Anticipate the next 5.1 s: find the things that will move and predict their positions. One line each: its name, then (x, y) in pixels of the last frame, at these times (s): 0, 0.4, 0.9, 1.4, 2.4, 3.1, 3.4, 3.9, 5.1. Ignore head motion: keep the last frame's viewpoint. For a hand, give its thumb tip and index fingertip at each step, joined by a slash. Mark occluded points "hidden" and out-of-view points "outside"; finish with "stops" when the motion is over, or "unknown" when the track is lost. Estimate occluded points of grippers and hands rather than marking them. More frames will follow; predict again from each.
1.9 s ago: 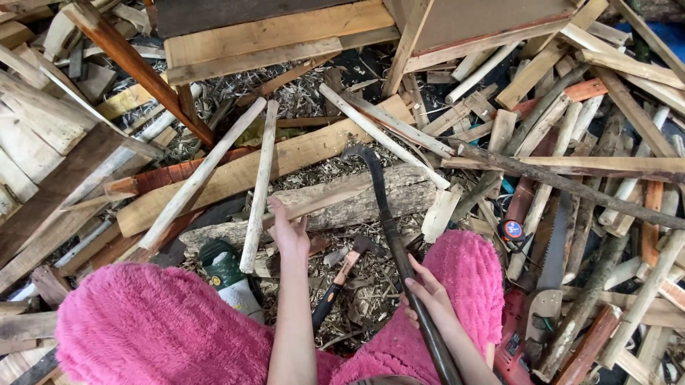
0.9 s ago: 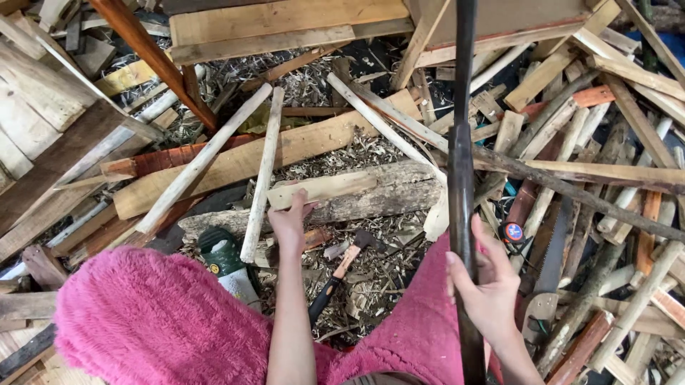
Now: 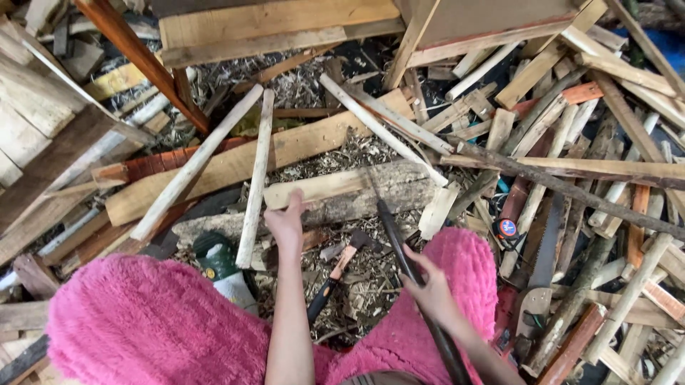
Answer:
long-handled black billhook: (396, 244) (413, 228) (396, 252) (443, 196) (400, 252) (398, 248) (398, 250) (428, 265) (404, 244)
left hand: (299, 192)/(297, 194) (296, 198)/(296, 198) (296, 201)/(289, 195) (290, 204)/(294, 208) (266, 197)/(276, 190) (282, 203)/(286, 199) (284, 201)/(290, 200) (290, 195)/(295, 204) (289, 198)/(297, 200)
right hand: (403, 281)/(407, 243) (421, 266)/(424, 230) (400, 283)/(406, 250) (437, 264)/(453, 221) (400, 285)/(409, 247) (400, 296)/(410, 251) (406, 293)/(411, 254) (417, 278)/(427, 239) (410, 287)/(416, 251)

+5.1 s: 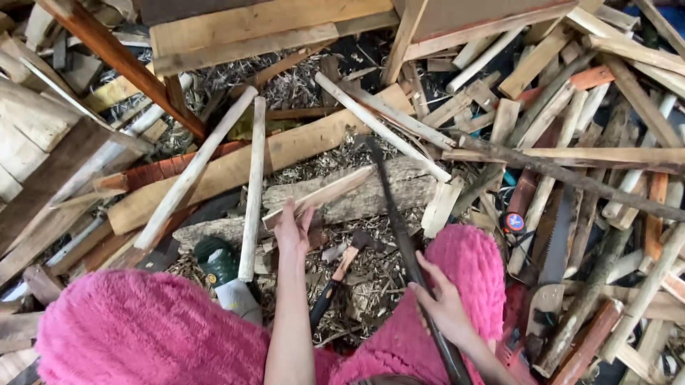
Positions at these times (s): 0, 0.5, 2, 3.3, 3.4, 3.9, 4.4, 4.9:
long-handled black billhook: (406, 246) (421, 270) (406, 247) (403, 246) (403, 246) (406, 246) (410, 249) (457, 187)
left hand: (290, 203)/(298, 204) (292, 203)/(299, 207) (300, 208)/(279, 188) (307, 227)/(300, 215) (313, 223)/(304, 216) (302, 223)/(302, 210) (294, 223)/(300, 212) (286, 230)/(297, 210)
right hand: (412, 290)/(419, 253) (420, 288)/(421, 252) (418, 280)/(409, 281) (404, 282)/(394, 278) (404, 282)/(395, 275) (404, 288)/(399, 276) (418, 302)/(424, 263) (444, 268)/(472, 216)

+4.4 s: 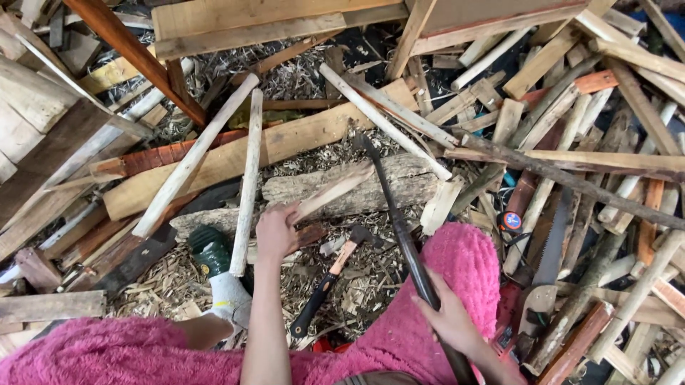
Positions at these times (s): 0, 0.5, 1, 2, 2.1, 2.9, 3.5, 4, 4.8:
long-handled black billhook: (409, 248) (462, 189) (416, 239) (423, 220) (453, 211) (413, 234) (404, 245) (485, 191) (429, 219)
right hand: (415, 302)/(422, 263) (444, 271)/(476, 220) (417, 291)/(433, 240) (426, 280)/(444, 230) (447, 279)/(472, 227) (418, 275)/(427, 232) (411, 295)/(417, 252) (470, 275)/(505, 224) (431, 277)/(446, 231)

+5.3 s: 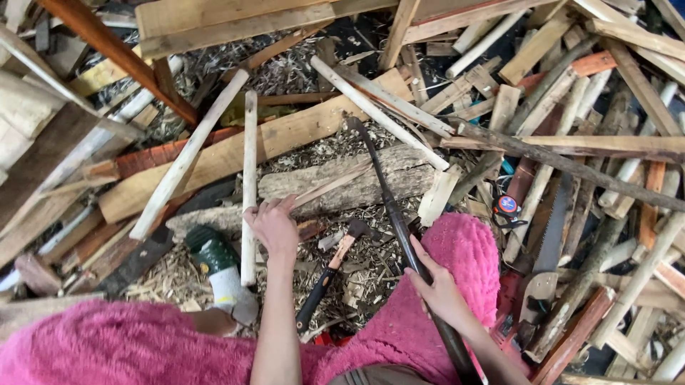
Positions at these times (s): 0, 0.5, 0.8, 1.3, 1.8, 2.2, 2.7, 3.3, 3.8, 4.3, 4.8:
long-handled black billhook: (405, 237) (428, 195) (439, 235) (408, 233) (427, 264) (409, 237) (435, 249) (455, 198) (408, 243) (407, 245) (399, 244)
left hand: (281, 208)/(292, 196) (282, 207)/(285, 203) (279, 207)/(284, 198) (281, 205)/(285, 199) (282, 207)/(287, 197) (280, 205)/(284, 197) (277, 205)/(281, 198) (275, 212)/(280, 204) (282, 206)/(285, 200) (276, 206)/(284, 197) (278, 207)/(284, 194)
right hand: (408, 275)/(413, 236) (437, 269)/(451, 217) (426, 261)/(443, 221) (415, 271)/(420, 229) (419, 273)/(420, 235) (414, 276)/(421, 236) (428, 261)/(440, 224) (451, 249)/(450, 248) (414, 279)/(420, 291) (420, 271)/(416, 287) (410, 273)/(409, 290)

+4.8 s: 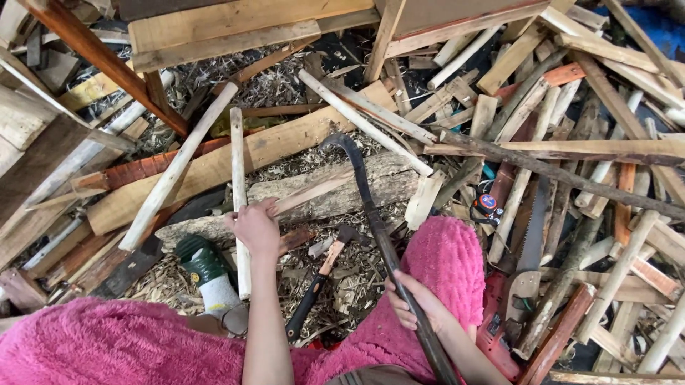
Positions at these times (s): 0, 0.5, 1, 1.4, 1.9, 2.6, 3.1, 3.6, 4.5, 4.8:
long-handled black billhook: (385, 246) (381, 238) (387, 241) (382, 233) (390, 242) (391, 244) (449, 182) (394, 249) (434, 198) (397, 252)
left hand: (265, 213)/(271, 201) (313, 200)/(303, 186) (291, 190)/(284, 182) (258, 204)/(262, 208) (263, 211)/(259, 210) (271, 212)/(265, 208) (271, 217)/(266, 212) (271, 215)/(268, 214) (272, 213)/(266, 205) (272, 214)/(266, 206)
right hand: (397, 274)/(397, 291) (387, 273)/(400, 271) (388, 289)/(386, 280) (389, 293)/(393, 291) (393, 292)/(391, 288) (394, 285)/(399, 294) (442, 259)/(438, 254) (397, 278)/(400, 288) (420, 258)/(429, 214) (399, 274)/(400, 285)

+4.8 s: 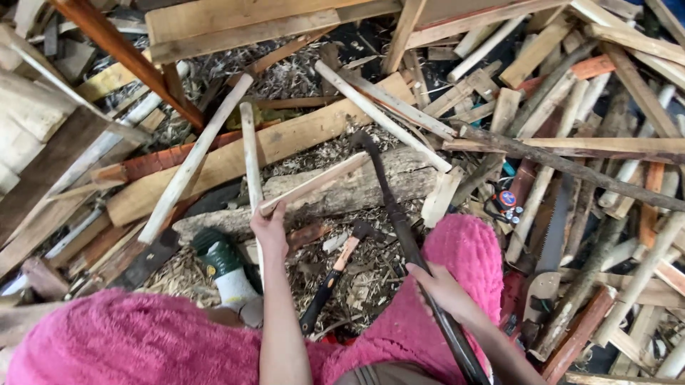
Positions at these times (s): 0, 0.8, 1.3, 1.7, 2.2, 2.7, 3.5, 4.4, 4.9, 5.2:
long-handled black billhook: (410, 246) (409, 238) (470, 172) (416, 238) (437, 198) (410, 239) (407, 238) (411, 236) (408, 236) (405, 234)
left hand: (284, 206)/(279, 197) (287, 201)/(279, 195) (287, 203)/(280, 197) (286, 202)/(281, 199) (275, 196)/(274, 198) (269, 192)/(265, 188) (291, 185)/(274, 178) (272, 179)/(267, 177) (276, 184)/(273, 181) (286, 176)/(282, 179)
right hand: (412, 268)/(412, 279) (411, 267)/(413, 276) (454, 235)/(454, 214) (420, 258)/(427, 279) (437, 256)/(434, 252) (412, 272)/(414, 280) (409, 273)/(411, 279) (412, 273)/(414, 278) (407, 275)/(413, 275) (406, 280)/(419, 243)

